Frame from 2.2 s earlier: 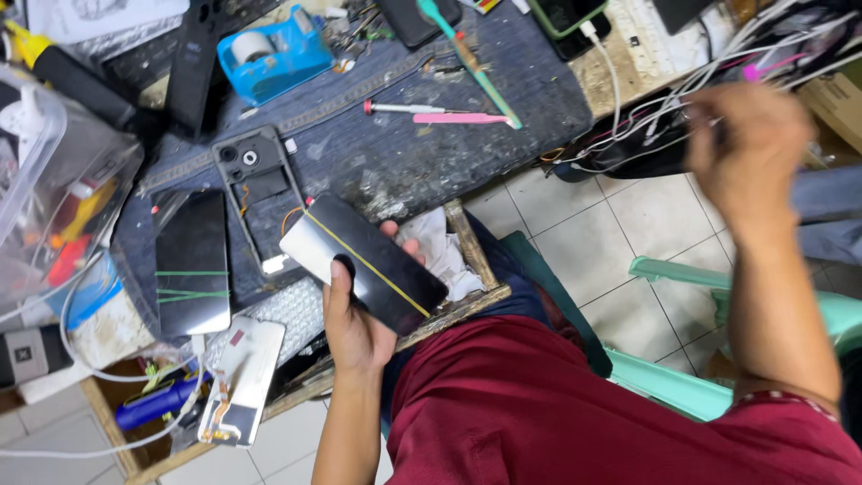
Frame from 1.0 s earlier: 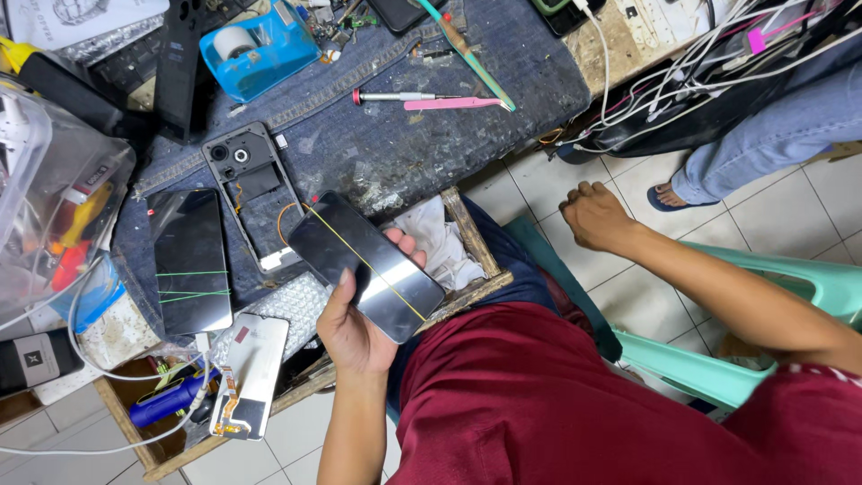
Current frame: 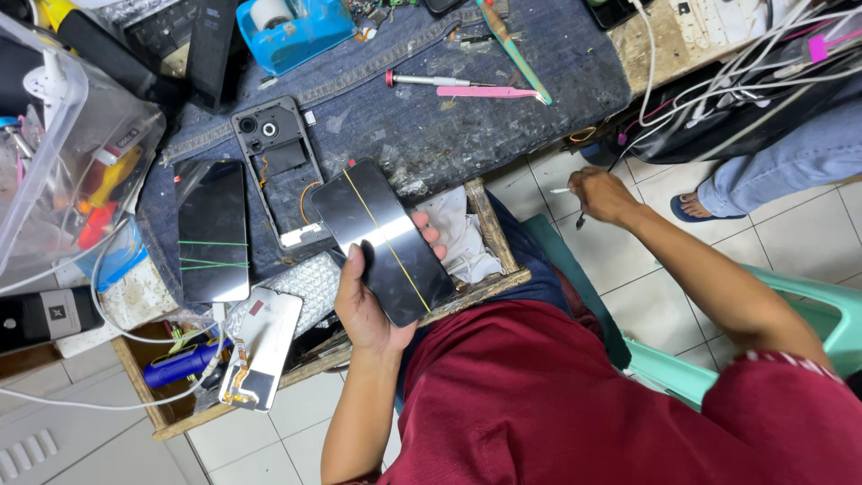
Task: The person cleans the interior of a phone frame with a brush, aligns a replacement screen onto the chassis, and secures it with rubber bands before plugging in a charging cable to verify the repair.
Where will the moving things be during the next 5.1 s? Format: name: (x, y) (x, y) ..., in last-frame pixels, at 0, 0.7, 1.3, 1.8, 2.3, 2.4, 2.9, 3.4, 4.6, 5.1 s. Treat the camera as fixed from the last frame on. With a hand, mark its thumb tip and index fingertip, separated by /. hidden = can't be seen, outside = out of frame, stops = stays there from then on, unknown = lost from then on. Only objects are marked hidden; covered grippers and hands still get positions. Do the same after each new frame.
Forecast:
Oppo phone with yellow rubber band: (382, 242) (403, 205) (395, 185) (370, 179) (370, 185) (382, 189) (456, 53) (450, 42) (443, 52) (443, 52)
Infinix phone with green rubber bands: (213, 232) (213, 232) (213, 232) (213, 232) (213, 232) (213, 232) (213, 232) (213, 232) (201, 240) (180, 257)
white charging cable: (628, 151) (555, 243) (566, 262) (584, 255) (588, 246) (592, 239) (563, 135) (568, 113) (563, 108) (563, 108)
white charging cable: (182, 395) (182, 395) (182, 395) (182, 395) (182, 395) (182, 395) (182, 395) (182, 395) (182, 395) (156, 462)
left hand: (349, 246)/(399, 211) (359, 190)/(414, 164) (346, 176)/(388, 142) (334, 192)/(377, 136) (347, 205)/(388, 149) (360, 203)/(386, 151) (391, 217)/(370, 171) (410, 222)/(399, 183) (237, 282)/(154, 275) (235, 289)/(145, 277)
right hand: (572, 188)/(571, 186) (463, 247)/(468, 207) (456, 245)/(452, 226) (469, 233)/(457, 244) (469, 226)/(459, 238) (464, 211)/(452, 216) (502, 55)/(499, 43) (486, 23)/(498, 11) (431, 130)/(438, 120) (433, 177)/(434, 169)

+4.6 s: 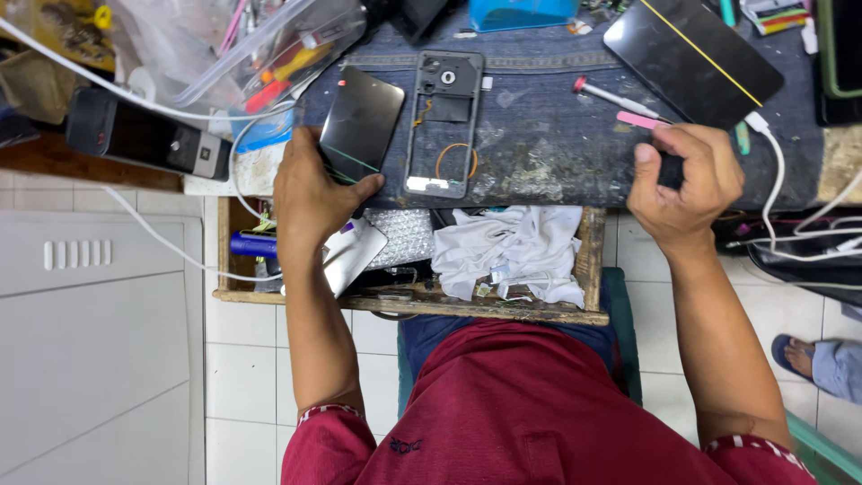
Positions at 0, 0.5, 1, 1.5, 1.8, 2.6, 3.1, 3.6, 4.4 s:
Infinix phone with green rubber bands: (358, 129) (351, 135) (502, 195) (509, 199) (511, 202) (513, 200) (509, 199) (515, 202) (522, 209)
white charging cable: (249, 279) (252, 294) (308, 290) (319, 286) (321, 288) (321, 292) (308, 299) (306, 298) (337, 294)
left hand: (380, 183)/(322, 139) (387, 189)/(326, 138) (516, 259)/(493, 173) (521, 266)/(501, 176) (523, 269)/(503, 177) (528, 266)/(502, 173) (536, 254)/(473, 167) (544, 261)/(475, 175) (520, 287)/(527, 204)
right hand: (644, 140)/(660, 135) (625, 186)/(633, 180) (531, 229)/(516, 220) (543, 226)/(531, 220) (543, 227)/(531, 225) (543, 226)/(534, 226) (552, 222)/(540, 220) (560, 227)/(553, 195) (548, 258)/(549, 204)

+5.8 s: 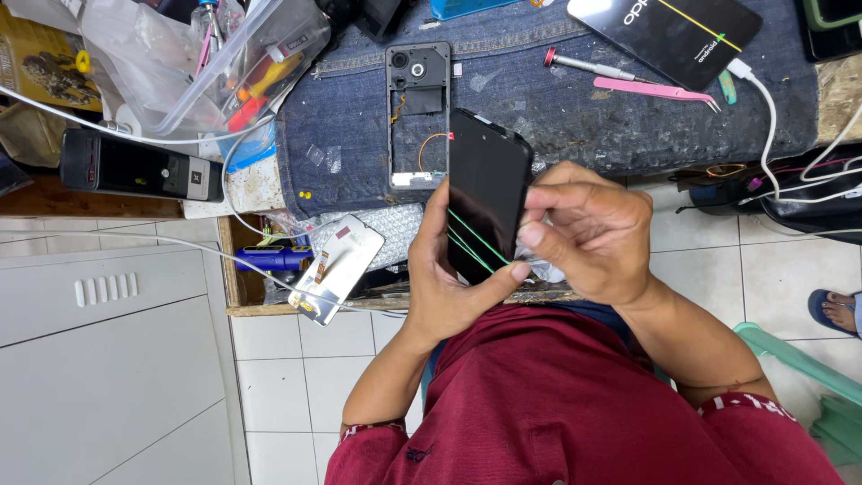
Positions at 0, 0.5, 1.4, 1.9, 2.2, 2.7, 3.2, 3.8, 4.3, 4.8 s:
Infinix phone with green rubber bands: (486, 195) (501, 189) (531, 134) (422, 29) (399, 15) (395, 21) (394, 24) stops
white charging cable: (323, 298) (307, 314) (342, 293) (417, 224) (414, 207) (424, 194) stops
left hand: (526, 265)/(464, 166) (529, 231)/(439, 159) (491, 217)/(434, 146) (332, 38)/outside (328, 26)/(436, 8) (332, 21)/(442, 12) (337, 26)/(435, 14) (340, 28)/(437, 14) (341, 27)/(437, 10) (342, 26)/(442, 9)
right hand: (533, 229)/(530, 199) (550, 185)/(535, 157) (561, 126)/(562, 104) outside outside (454, 7)/outside stops

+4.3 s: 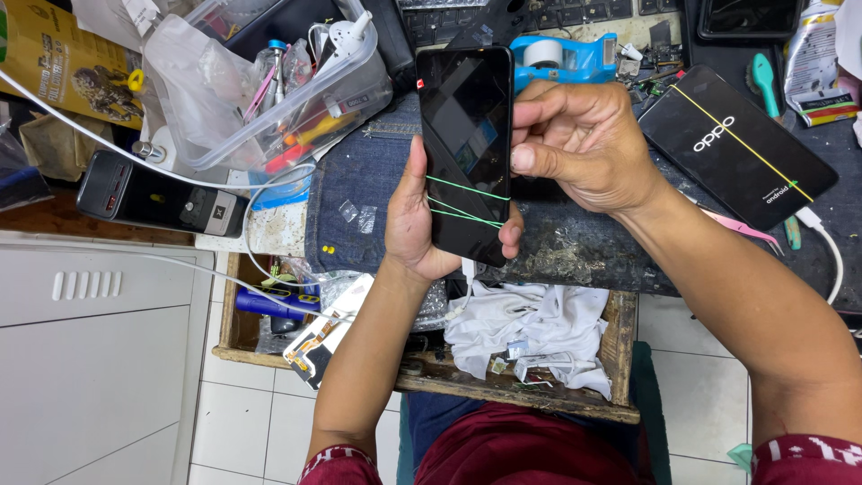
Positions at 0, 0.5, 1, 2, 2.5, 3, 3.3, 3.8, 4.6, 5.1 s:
Infinix phone with green rubber bands: (466, 154) (467, 155) (468, 153) (471, 155) (473, 153) (469, 146) (479, 140) (484, 143) (468, 147) (468, 151)
white charging cable: (453, 313) (454, 311) (452, 312) (447, 316) (443, 316) (442, 315) (453, 319) (457, 320) (437, 321) (435, 320)
left hand: (411, 137)/(505, 147) (412, 138)/(510, 148) (410, 133)/(517, 137) (409, 133)/(513, 144) (409, 133)/(509, 147) (395, 135)/(491, 162) (408, 136)/(481, 166) (410, 141)/(482, 171) (399, 133)/(489, 152) (399, 136)/(493, 149)
right hand: (521, 158)/(515, 120) (524, 156)/(518, 120) (524, 155)/(519, 121) (524, 155)/(521, 123) (524, 151)/(523, 124) (532, 139)/(531, 110) (530, 135)/(503, 124) (535, 133)/(518, 116) (523, 142)/(516, 113) (520, 148)/(514, 112)

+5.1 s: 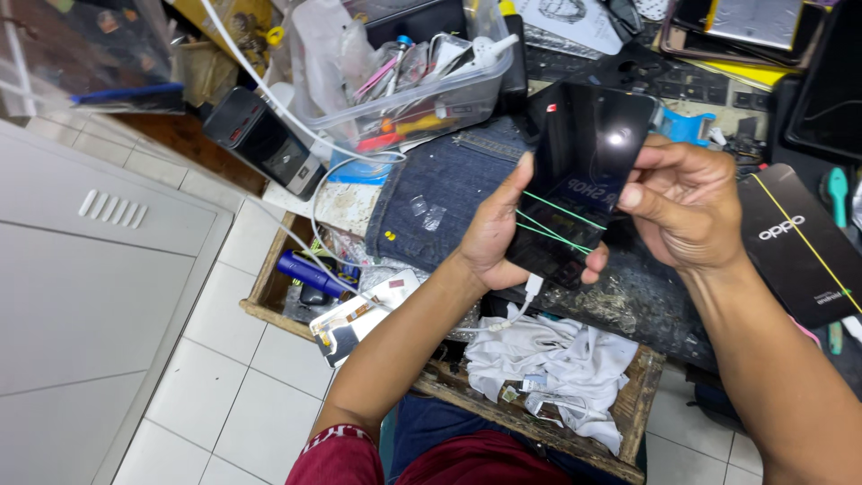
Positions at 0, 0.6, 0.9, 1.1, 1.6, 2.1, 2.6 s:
Infinix phone with green rubber bands: (582, 183) (579, 184) (580, 184) (578, 185) (577, 184) (570, 169) (569, 168)
white charging cable: (498, 325) (495, 326) (496, 325) (495, 326) (494, 325) (493, 313) (495, 307)
left hand: (523, 151)/(606, 188) (523, 150)/(608, 186) (525, 151)/(608, 187) (524, 151)/(608, 189) (523, 152)/(606, 187) (504, 146)/(596, 179) (507, 149)/(598, 173)
right hand: (628, 195)/(639, 163) (627, 198)/(636, 168) (627, 198)/(636, 168) (628, 198)/(636, 168) (625, 198)/(632, 169) (629, 188)/(618, 149) (625, 184)/(616, 141)

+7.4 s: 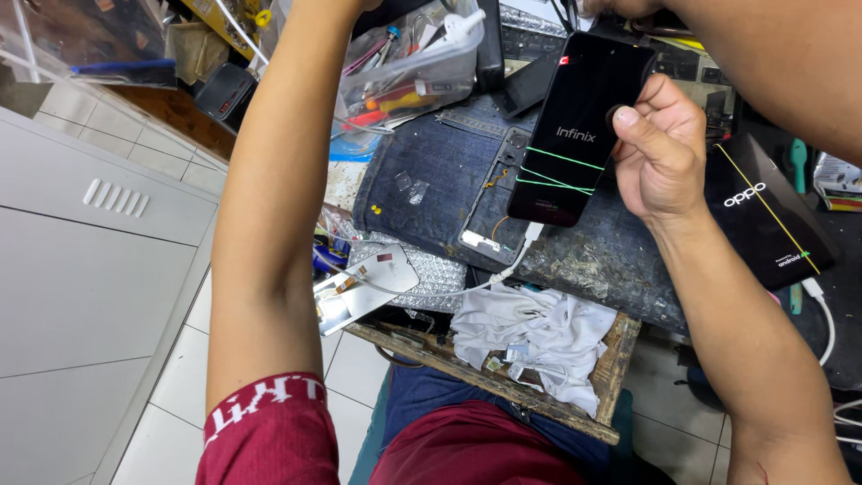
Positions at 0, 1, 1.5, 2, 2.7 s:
Infinix phone with green rubber bands: (579, 131) (569, 132) (493, 110) (549, 149) (563, 148)
white charging cable: (492, 280) (504, 279) (464, 260) (484, 279) (493, 283)
right hand: (624, 111)/(625, 106) (628, 107)/(620, 101) (669, 92)/(648, 108) (602, 158)/(595, 145) (597, 152)/(597, 147)

